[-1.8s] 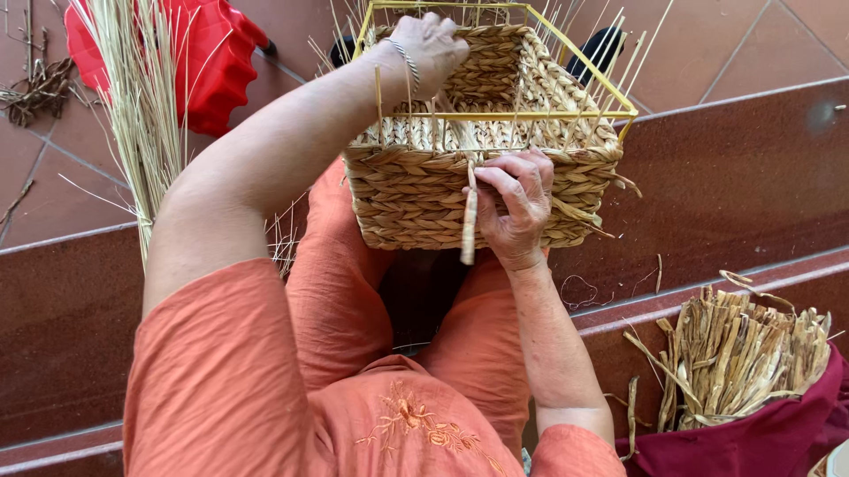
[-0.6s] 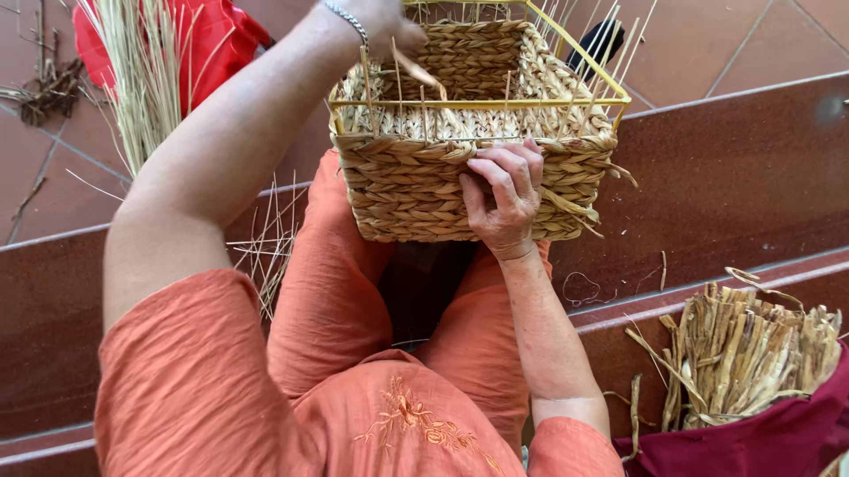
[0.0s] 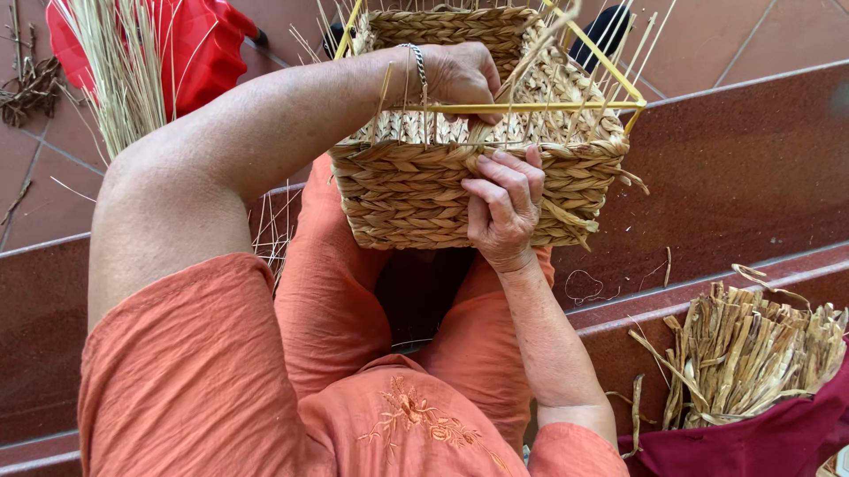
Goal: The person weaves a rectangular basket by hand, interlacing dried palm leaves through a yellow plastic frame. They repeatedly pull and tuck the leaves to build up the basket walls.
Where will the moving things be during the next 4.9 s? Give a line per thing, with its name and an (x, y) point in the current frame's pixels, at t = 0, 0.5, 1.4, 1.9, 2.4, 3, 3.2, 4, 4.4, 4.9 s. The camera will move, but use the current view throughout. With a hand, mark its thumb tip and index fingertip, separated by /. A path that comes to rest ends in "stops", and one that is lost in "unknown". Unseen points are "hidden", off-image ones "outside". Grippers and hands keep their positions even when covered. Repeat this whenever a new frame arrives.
woven basket with yellow frame: (480, 130) (478, 126) (470, 122) (466, 122) (437, 118) (462, 120) (462, 129) (452, 122) stops
dried palm leaf weaving strands: (533, 56) (574, 102) (540, 132) (539, 118) (492, 107) (602, 155) (589, 155) (549, 151) (527, 129) (515, 144)
left hand: (498, 124)/(492, 123) (522, 127)/(530, 129) (352, 100)/(344, 79) (379, 82)/(372, 74) (335, 38)/(332, 57) (350, 45)/(342, 38) (367, 67)/(367, 50) (463, 162)/(496, 128) (488, 146)/(491, 121) (495, 105)/(487, 59)
right hand: (475, 177)/(468, 178) (560, 153)/(564, 142) (562, 141)/(565, 156) (543, 113)/(566, 123) (512, 142)/(532, 136) (681, 186)/(701, 201) (655, 165)/(685, 164) (499, 169)/(499, 155) (516, 134)/(533, 116) (527, 143)/(541, 145)

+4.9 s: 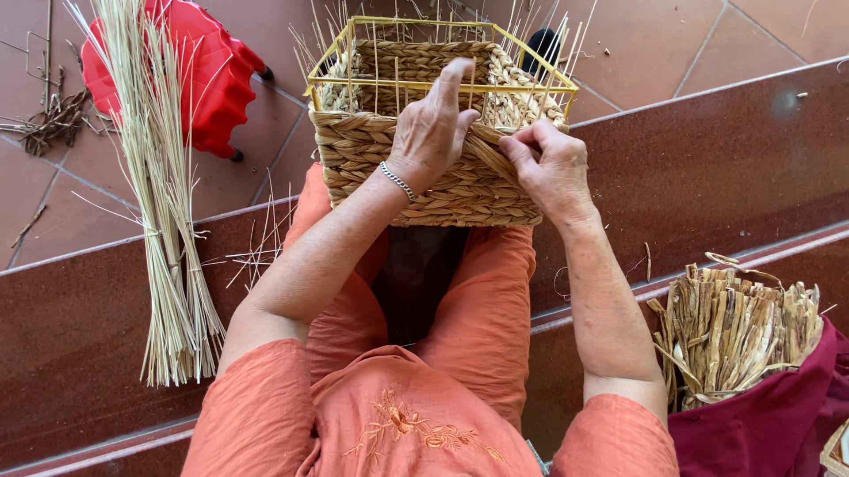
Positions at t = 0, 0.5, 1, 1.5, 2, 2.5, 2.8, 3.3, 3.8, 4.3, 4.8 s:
dried palm leaf weaving strands: (494, 143) (504, 155) (519, 129) (505, 147) (541, 132) (534, 139) (548, 144) (520, 151) (545, 158) (543, 146) (545, 139)
left hand: (474, 111)/(464, 72) (471, 132)/(493, 107) (496, 140)/(497, 111) (482, 121)/(484, 119) (489, 105)/(490, 100) (506, 160)/(518, 131) (510, 141)/(522, 112) (501, 115)/(503, 113) (502, 118)/(505, 113) (515, 162)/(533, 128) (516, 140)/(515, 141)
right hand: (503, 141)/(516, 144) (506, 164)/(515, 152) (535, 114)/(538, 110) (512, 132)/(532, 134) (528, 152)/(536, 149) (523, 131)/(522, 127) (549, 123)/(550, 114) (522, 134)/(541, 138) (551, 165)/(569, 161) (541, 139)/(546, 134) (535, 113)/(565, 126)

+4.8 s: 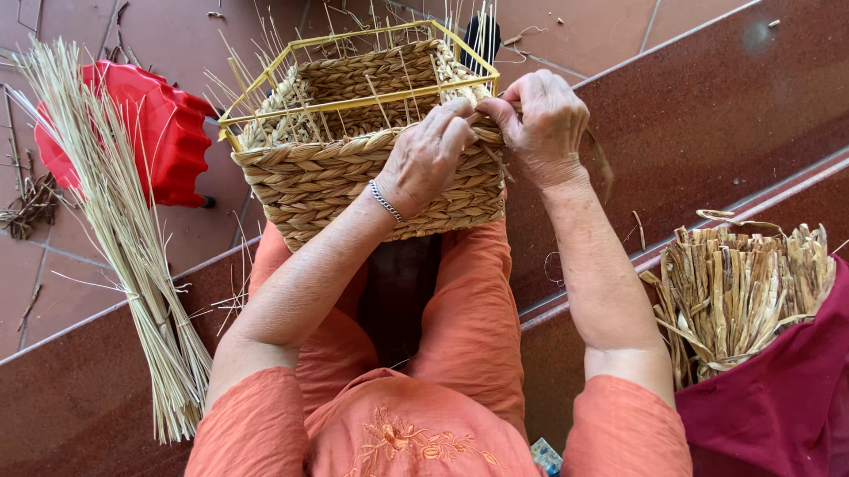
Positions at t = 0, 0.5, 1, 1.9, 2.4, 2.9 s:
dried palm leaf weaving strands: (494, 122) (504, 126) (508, 137) (497, 75) (506, 126) (505, 84)
left hand: (462, 130)/(461, 131) (467, 92)/(481, 45) (472, 134)/(485, 111) (470, 111)/(473, 89) (478, 120)/(475, 108) (474, 106)/(470, 100)
right hand: (480, 98)/(514, 104) (500, 140)/(522, 139) (523, 148)/(523, 136) (495, 95)/(489, 84) (486, 94)/(504, 86) (488, 87)/(501, 82)

